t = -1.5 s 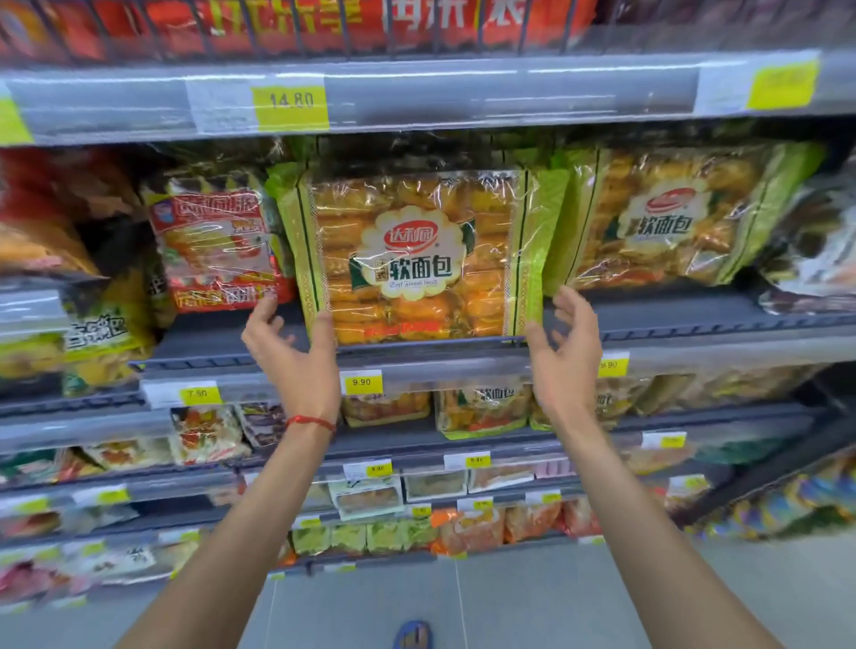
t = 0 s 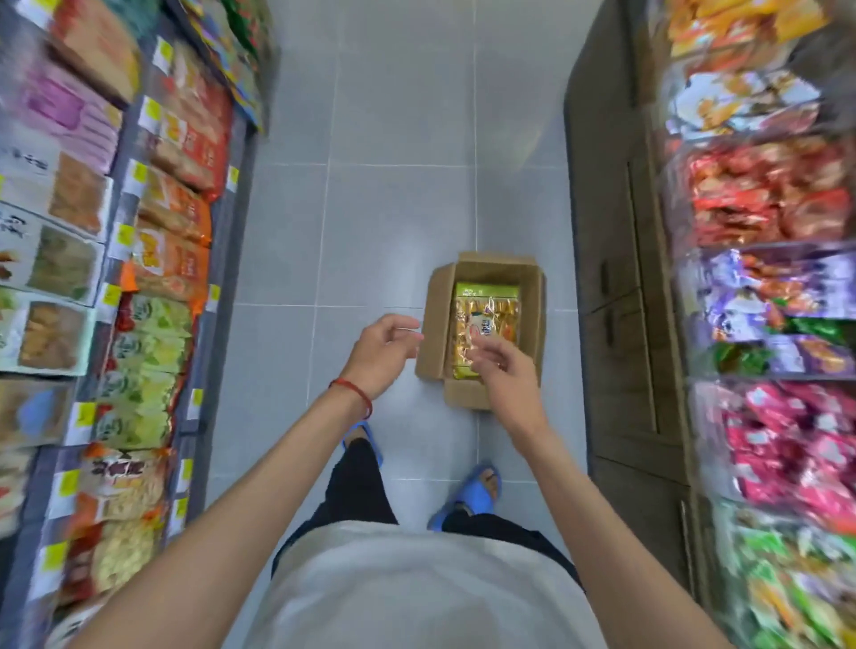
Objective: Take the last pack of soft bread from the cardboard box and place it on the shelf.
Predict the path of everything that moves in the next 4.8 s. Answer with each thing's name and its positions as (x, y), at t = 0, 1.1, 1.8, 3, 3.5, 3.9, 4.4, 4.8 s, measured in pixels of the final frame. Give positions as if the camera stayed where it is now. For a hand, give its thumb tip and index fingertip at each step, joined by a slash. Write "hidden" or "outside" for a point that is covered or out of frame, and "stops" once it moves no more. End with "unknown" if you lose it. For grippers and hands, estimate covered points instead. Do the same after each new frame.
large green-edged soft bread pack: (486, 329) (486, 329) (480, 328) (489, 333) (455, 360) (432, 403) (284, 396) (49, 284)
left hand: (414, 339)/(419, 328) (500, 322)/(507, 320) (492, 361)/(488, 368) (466, 345)/(447, 365) (414, 391)/(395, 399) (391, 461)/(366, 465) (218, 483)/(132, 517) outside
right hand: (475, 361)/(470, 345) (545, 293)/(537, 291) (491, 297)/(490, 287) (520, 300)/(522, 289) (499, 319)/(499, 297) (490, 349)/(473, 331) (358, 324)/(335, 283) (139, 211)/(104, 157)

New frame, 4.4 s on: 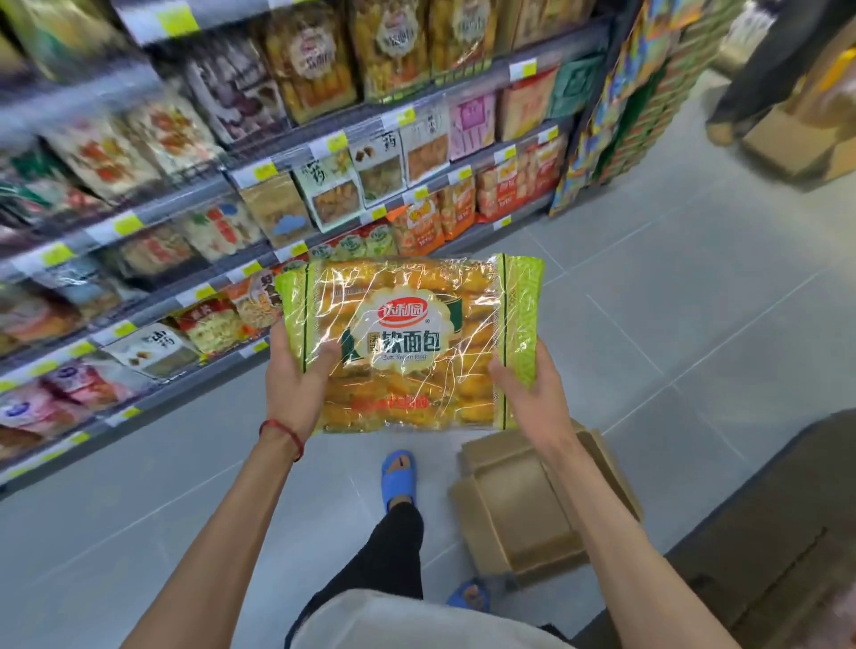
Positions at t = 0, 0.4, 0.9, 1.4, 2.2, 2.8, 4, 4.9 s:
large green-edged soft bread pack: (408, 343) (392, 181) (430, 18) outside outside outside outside outside
left hand: (338, 338)/(292, 305) (326, 178)/(276, 143) (379, 8)/outside outside outside outside outside outside
right hand: (490, 356)/(506, 322) (465, 191)/(481, 157) (496, 10)/outside outside outside outside outside outside

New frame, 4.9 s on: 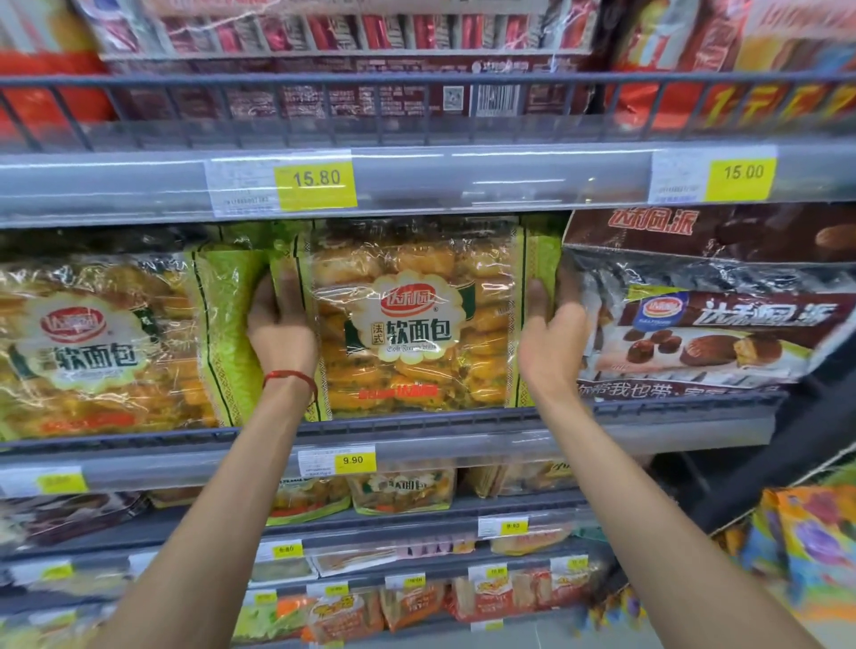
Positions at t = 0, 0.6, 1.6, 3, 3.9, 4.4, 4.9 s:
large green-edged soft bread pack: (87, 344) (87, 344) (87, 344) (139, 345) (128, 342) (131, 339) (147, 336)
left hand: (289, 270)/(303, 277) (311, 354)/(306, 355) (356, 278)/(341, 249) (83, 326)/(61, 261) (51, 303)/(23, 278) outside outside
right hand: (536, 277)/(548, 261) (511, 370)/(547, 340) (456, 285)/(484, 241) (153, 339)/(145, 268) (114, 346)/(189, 260) (173, 315)/(262, 292) (229, 311)/(289, 299)

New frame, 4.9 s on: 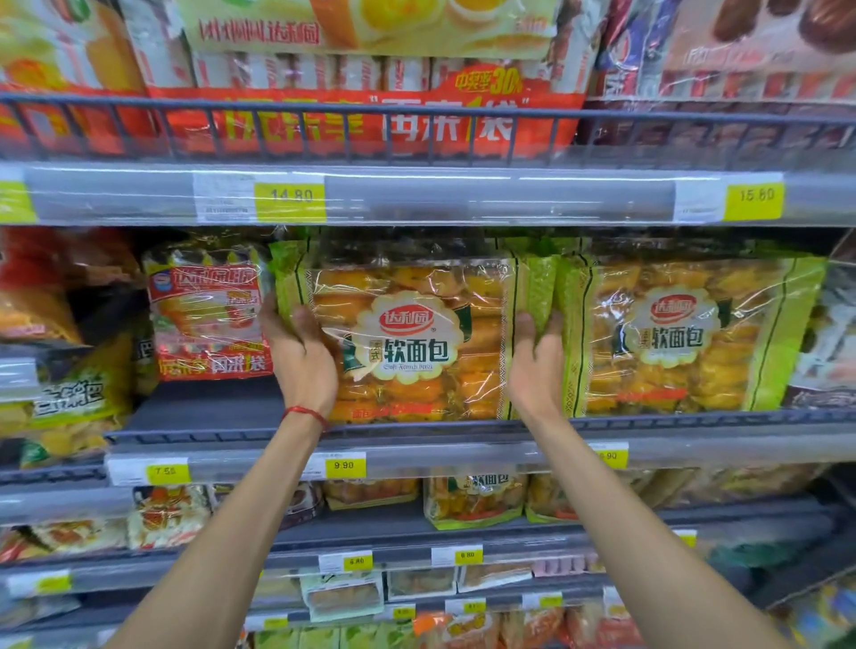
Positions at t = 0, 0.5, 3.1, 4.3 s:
large green-edged soft bread pack: (411, 335) (409, 336) (380, 337) (495, 387)
large green-edged soft bread pack: (679, 329) (679, 329) (656, 327) (664, 380)
small soft bread bag with green base: (568, 495) (568, 495) (568, 495) (587, 478)
left hand: (294, 299)/(270, 287) (327, 327)/(272, 325) (433, 325)/(375, 326) (564, 489)/(543, 497)
right hand: (527, 311)/(554, 304) (492, 372)/(530, 338) (639, 307)/(704, 301) (639, 482)/(646, 480)

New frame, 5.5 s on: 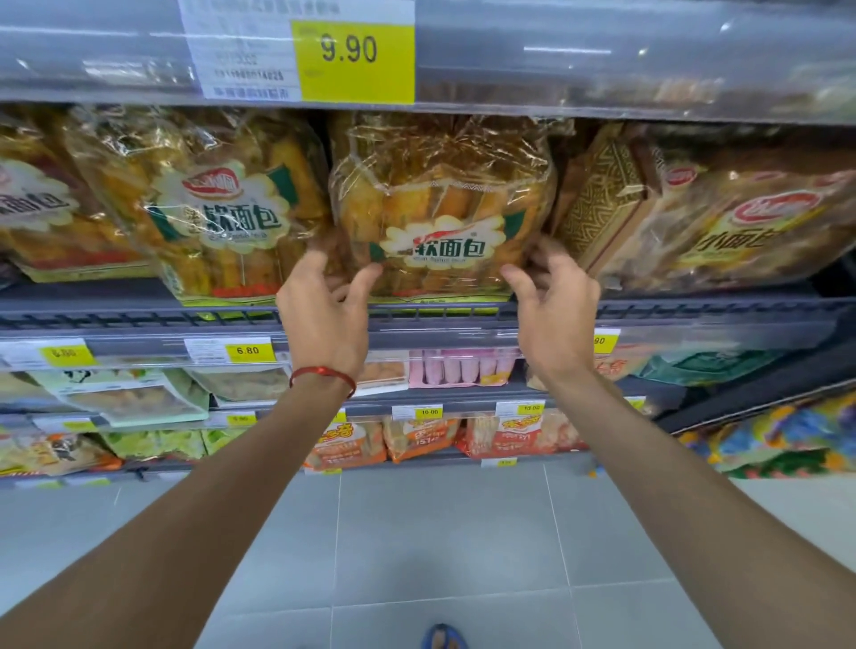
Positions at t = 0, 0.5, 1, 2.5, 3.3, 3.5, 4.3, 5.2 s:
small soft bread bag with green base: (441, 214) (444, 217) (444, 217) (444, 217) (459, 200) (462, 200) (481, 219) (481, 219)
small soft bread bag with green base: (221, 207) (221, 207) (196, 211) (197, 212) (226, 196) (226, 195) (225, 202) (225, 202)
small soft bread bag with yellow base: (47, 201) (47, 201) (47, 201) (47, 201) (47, 201) (47, 201) (47, 201) (28, 180)
left hand: (379, 260)/(347, 248) (209, 273)/(179, 243) (84, 158)/(94, 156) (214, 267)/(117, 215) (264, 171)/(160, 162) (260, 166)/(162, 162) (90, 298)/(16, 248) (42, 227)/(7, 149)
right hand: (508, 264)/(518, 240) (365, 320)/(369, 290) (251, 179)/(297, 141) (370, 273)/(430, 234) (408, 182)/(496, 204) (406, 182)/(493, 207) (200, 337)/(256, 296) (114, 242)/(91, 175)

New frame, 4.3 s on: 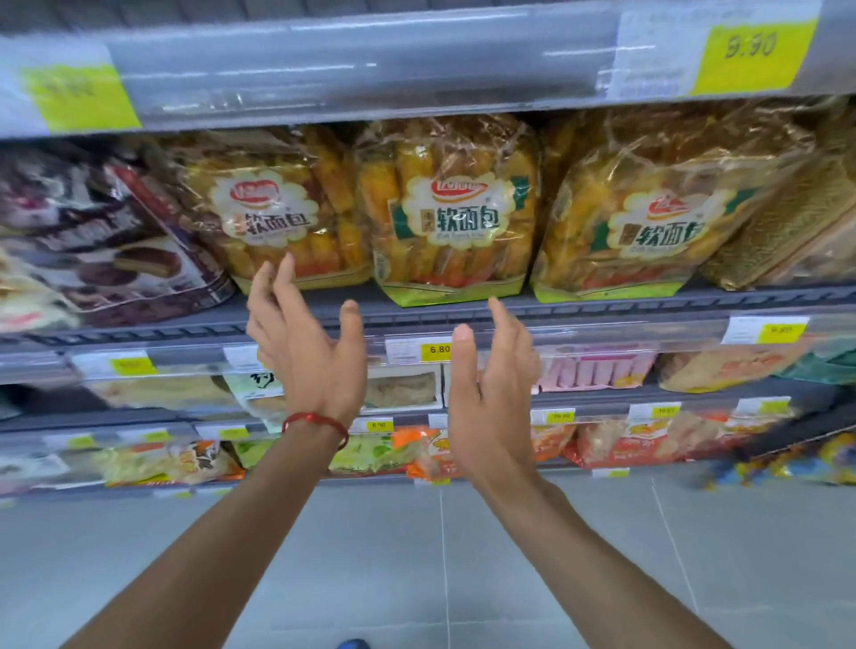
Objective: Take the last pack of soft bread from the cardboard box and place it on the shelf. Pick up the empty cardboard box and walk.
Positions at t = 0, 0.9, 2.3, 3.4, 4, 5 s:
small soft bread bag with yellow base: (267, 211) (272, 203) (242, 202) outside hidden hidden
left hand: (348, 299)/(291, 258) (286, 242)/(277, 176) (298, 231)/(262, 161) outside unknown
right hand: (464, 327)/(490, 292) (346, 252)/(331, 195) (384, 284)/(391, 224) outside unknown

